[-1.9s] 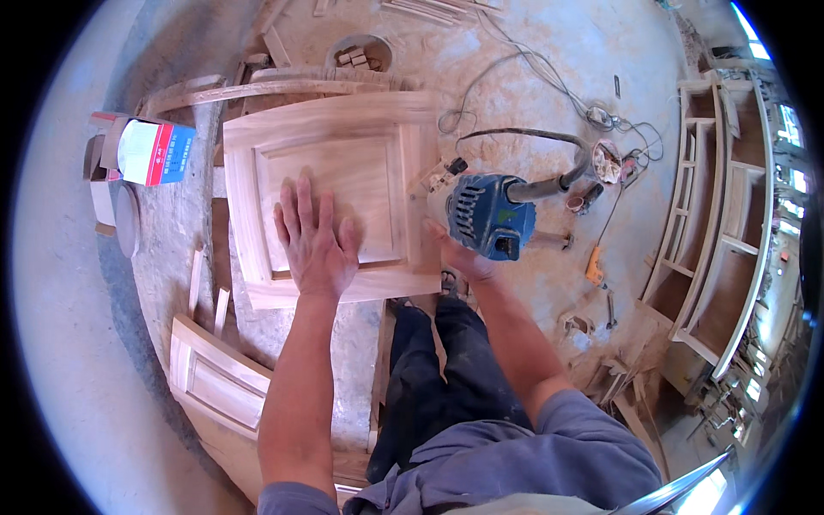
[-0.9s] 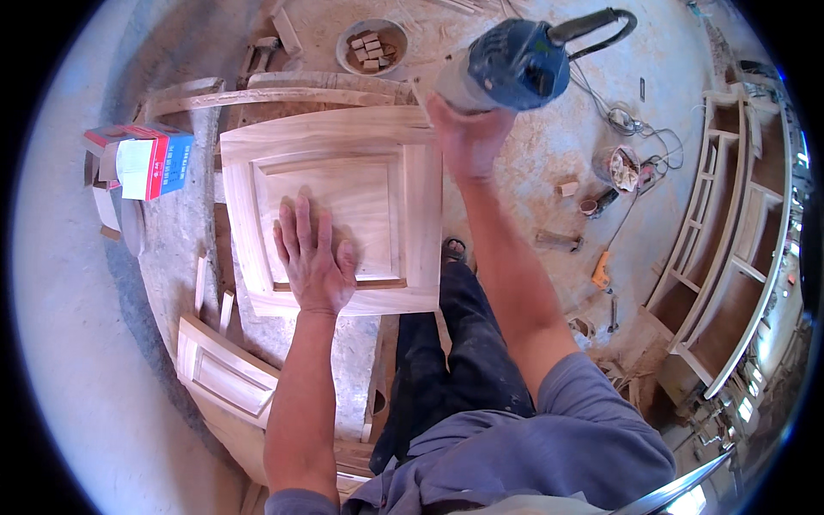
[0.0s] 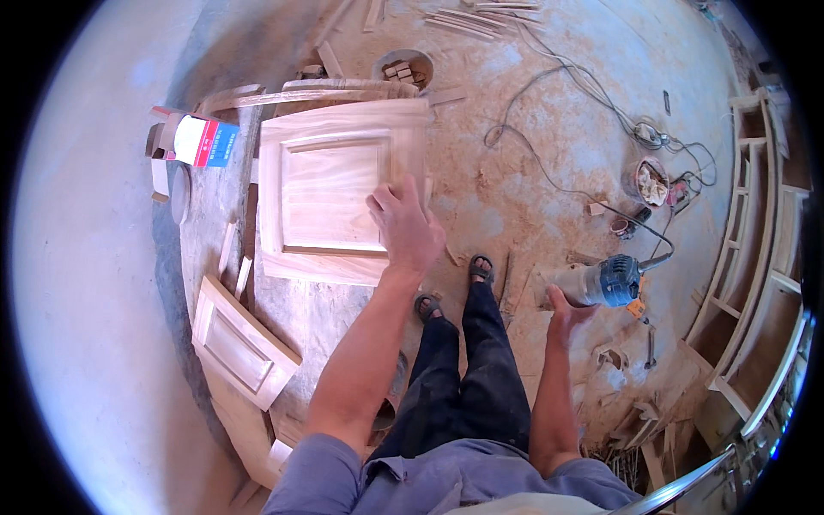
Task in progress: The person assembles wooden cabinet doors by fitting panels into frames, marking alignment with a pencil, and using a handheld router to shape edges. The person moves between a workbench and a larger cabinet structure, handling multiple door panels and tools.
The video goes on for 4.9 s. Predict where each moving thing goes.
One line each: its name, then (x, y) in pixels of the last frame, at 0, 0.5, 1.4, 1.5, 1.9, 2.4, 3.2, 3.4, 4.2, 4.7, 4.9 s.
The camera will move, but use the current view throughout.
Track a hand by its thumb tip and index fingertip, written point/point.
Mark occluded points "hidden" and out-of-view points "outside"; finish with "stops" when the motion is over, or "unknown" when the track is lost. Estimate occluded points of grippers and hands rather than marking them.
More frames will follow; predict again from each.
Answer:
blue handheld router: (597, 283) (589, 289) (462, 262) (456, 281) (428, 337) (450, 291) (470, 113) (472, 86) (591, 277) (589, 296) (575, 295)
wooden panel cabinet door: (339, 193) (350, 211) (342, 194) (342, 194) (342, 194) (342, 194) (342, 194) (342, 194) (337, 188) (362, 221) (358, 188)
left hand: (427, 219)/(415, 185) (349, 325)/(383, 289) (348, 202)/(337, 178) (349, 201)/(338, 177) (348, 203)/(337, 178) (347, 204)/(336, 179) (348, 212)/(337, 183) (347, 211)/(336, 183) (421, 235)/(407, 199) (363, 322)/(388, 292) (329, 286)/(356, 253)
right hand: (556, 286)/(588, 277) (544, 299)/(578, 284) (406, 277)/(412, 253) (396, 290)/(413, 259) (391, 311)/(414, 289) (399, 268)/(421, 244) (416, 143)/(448, 112) (421, 117)/(455, 85) (544, 282)/(579, 273) (548, 305)/(581, 294) (533, 304)/(565, 292)

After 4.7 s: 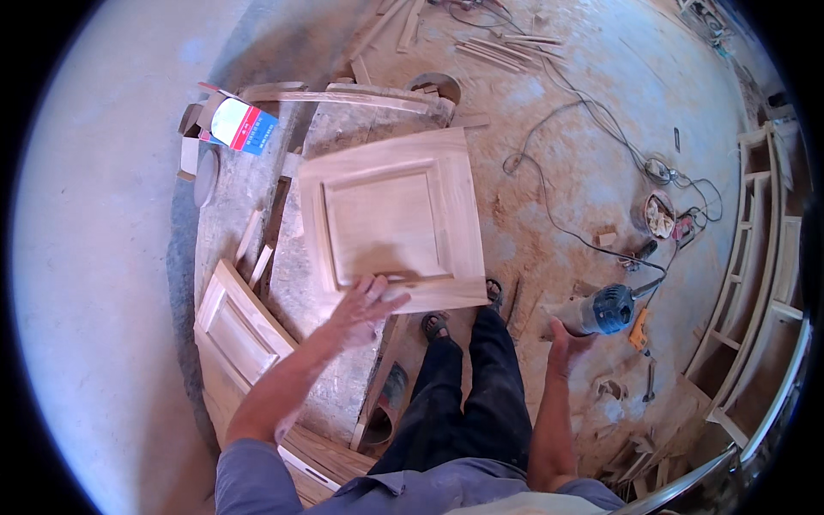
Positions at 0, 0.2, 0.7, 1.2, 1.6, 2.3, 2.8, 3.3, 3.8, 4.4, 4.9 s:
blue handheld router: (597, 312) (585, 309) (539, 280) (471, 306) (453, 329) (506, 245) (514, 154) (519, 117) (578, 135) (626, 289) (646, 289)
wooden panel cabinet door: (386, 224) (387, 192) (381, 192) (381, 192) (381, 192) (381, 192) (381, 192) (381, 192) (381, 192) (381, 192) (385, 181)
left hand: (377, 322)/(406, 293) (348, 282)/(379, 252) (390, 210)/(385, 181) (394, 208)/(386, 181) (394, 210)/(386, 183) (392, 211)/(383, 184) (391, 214)/(383, 186) (391, 218)/(384, 188) (388, 218)/(383, 188) (359, 252)/(346, 239) (424, 260)/(434, 256)
right hand: (558, 319)/(590, 310) (545, 316)/(575, 307) (479, 281)/(505, 267) (441, 278)/(454, 267) (420, 298)/(445, 286) (441, 248)/(462, 227) (457, 166)/(486, 147) (468, 131)/(492, 119) (522, 145)/(562, 137) (577, 288)/(608, 280) (597, 296)/(608, 288)

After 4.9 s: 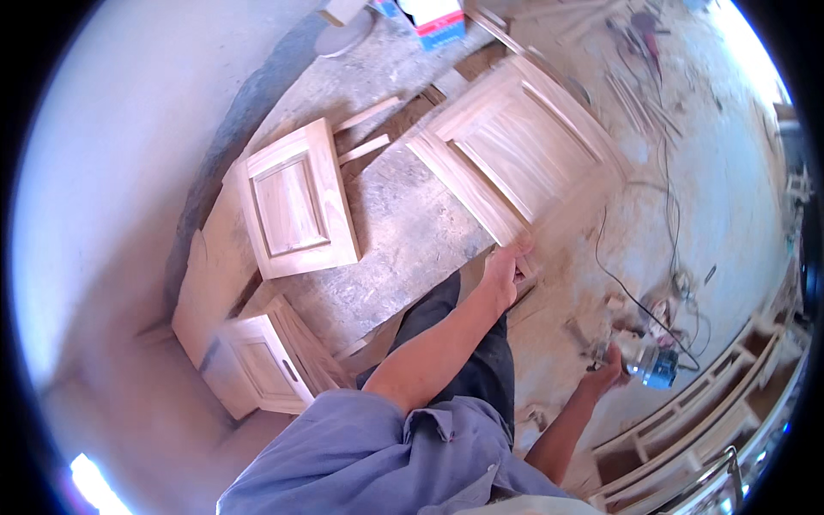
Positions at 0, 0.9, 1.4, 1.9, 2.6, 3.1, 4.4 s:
blue handheld router: (646, 360) (657, 254) (639, 268) (635, 329) (602, 332) (594, 334) (568, 265)
wooden panel cabinet door: (518, 148) (256, 369) (346, 355) stops
wooden panel cabinet door: (294, 202) (294, 202) (294, 202) (306, 218) (431, 180) (486, 179) (507, 159)
left hand: (519, 237)/(524, 237) (309, 379)/(306, 371) (322, 325)/(330, 324) (254, 221)/(267, 219) (354, 136)/(367, 140) (459, 183)/(454, 157) (490, 174)/(489, 144)
right hand: (614, 343)/(621, 342) (618, 247)/(615, 239) (600, 265)/(616, 253) (594, 324)/(613, 318) (559, 324)/(582, 322) (557, 325)/(583, 325) (525, 247)/(549, 246)

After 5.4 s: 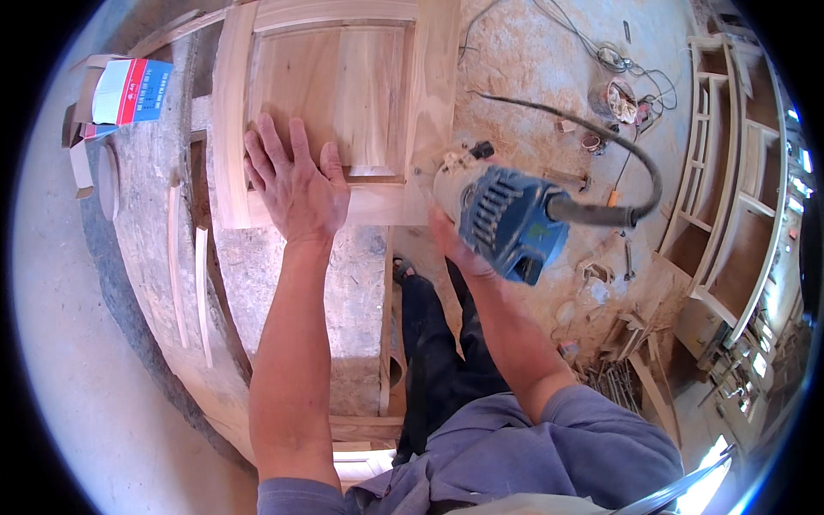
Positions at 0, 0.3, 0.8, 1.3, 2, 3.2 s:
blue handheld router: (505, 218) (523, 105) outside (588, 137) (593, 218) (491, 245)
wooden panel cabinet door: (335, 106) (335, 106) (335, 106) (327, 102) (349, 144) (319, 111)
left hand: (328, 148)/(295, 120) (327, 148)/(293, 120) (329, 158)/(295, 129) (378, 151)/(345, 120) (356, 274)/(384, 221) (349, 135)/(327, 102)
right hand: (449, 186)/(447, 178) (435, 121)/(468, 96) outside (542, 147)/(569, 136) (558, 233)/(584, 220) (444, 212)/(447, 191)

